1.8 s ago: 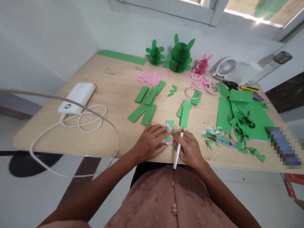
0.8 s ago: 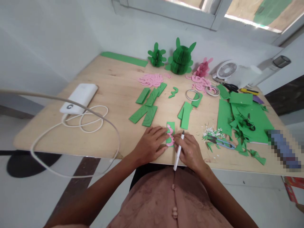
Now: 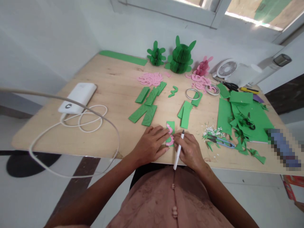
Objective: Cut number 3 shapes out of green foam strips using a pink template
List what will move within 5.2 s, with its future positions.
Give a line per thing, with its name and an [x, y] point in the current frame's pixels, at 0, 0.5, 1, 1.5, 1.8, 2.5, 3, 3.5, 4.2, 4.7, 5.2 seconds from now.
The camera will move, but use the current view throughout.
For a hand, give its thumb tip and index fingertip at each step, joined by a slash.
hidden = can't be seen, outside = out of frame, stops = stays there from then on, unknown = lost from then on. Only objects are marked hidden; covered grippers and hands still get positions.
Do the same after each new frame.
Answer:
left hand: [168, 147]/[172, 136] [167, 146]/[172, 135] [167, 146]/[172, 135] [165, 143]/[170, 133] [163, 146]/[168, 139] [166, 149]/[170, 142] [165, 149]/[170, 143] [165, 146]/[170, 140] [168, 142]/[168, 136] [166, 140]/[168, 135] [166, 140]/[168, 135]

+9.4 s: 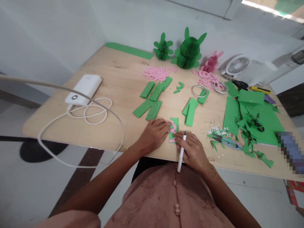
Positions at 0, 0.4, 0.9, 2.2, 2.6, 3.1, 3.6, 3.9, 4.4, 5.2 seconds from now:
left hand: [168, 132]/[172, 132] [169, 133]/[171, 132] [169, 134]/[172, 130] [171, 140]/[173, 130] stops

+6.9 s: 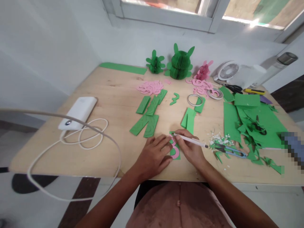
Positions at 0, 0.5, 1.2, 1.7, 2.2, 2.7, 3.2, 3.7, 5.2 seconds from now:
white pen: [190, 140] [182, 157] [187, 147] [188, 134] [187, 134] [187, 135] [187, 136] [187, 137] [190, 140]
right hand: [177, 137]/[174, 135] [174, 145]/[167, 138] [176, 142]/[171, 138] [174, 132]/[175, 134] [174, 133]/[174, 134] [173, 133]/[174, 135] [174, 134]/[174, 136] [174, 135]/[174, 137] [177, 137]/[177, 139]

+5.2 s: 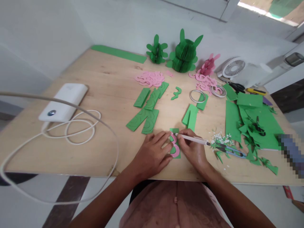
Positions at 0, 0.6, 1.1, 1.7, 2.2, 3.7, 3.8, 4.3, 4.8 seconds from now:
white pen: [192, 139] [192, 140] [193, 142] [195, 140] [195, 141] [196, 143] [196, 143] [197, 145] [196, 147]
right hand: [179, 135]/[178, 138] [179, 137]/[178, 139] [179, 137]/[178, 140] [180, 136]/[179, 139] [180, 136]/[179, 138] [182, 138]/[180, 141] [182, 139]/[180, 141] [183, 141]/[181, 142] [183, 142]/[181, 143]

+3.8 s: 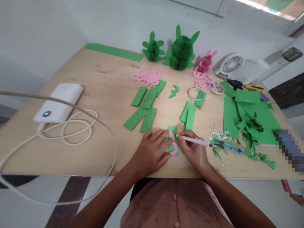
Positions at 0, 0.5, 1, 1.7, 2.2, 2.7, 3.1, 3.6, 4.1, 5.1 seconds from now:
white pen: [194, 141] [195, 143] [194, 145] [195, 141] [193, 140] [194, 141] [195, 143] [195, 144] [195, 144] [195, 147]

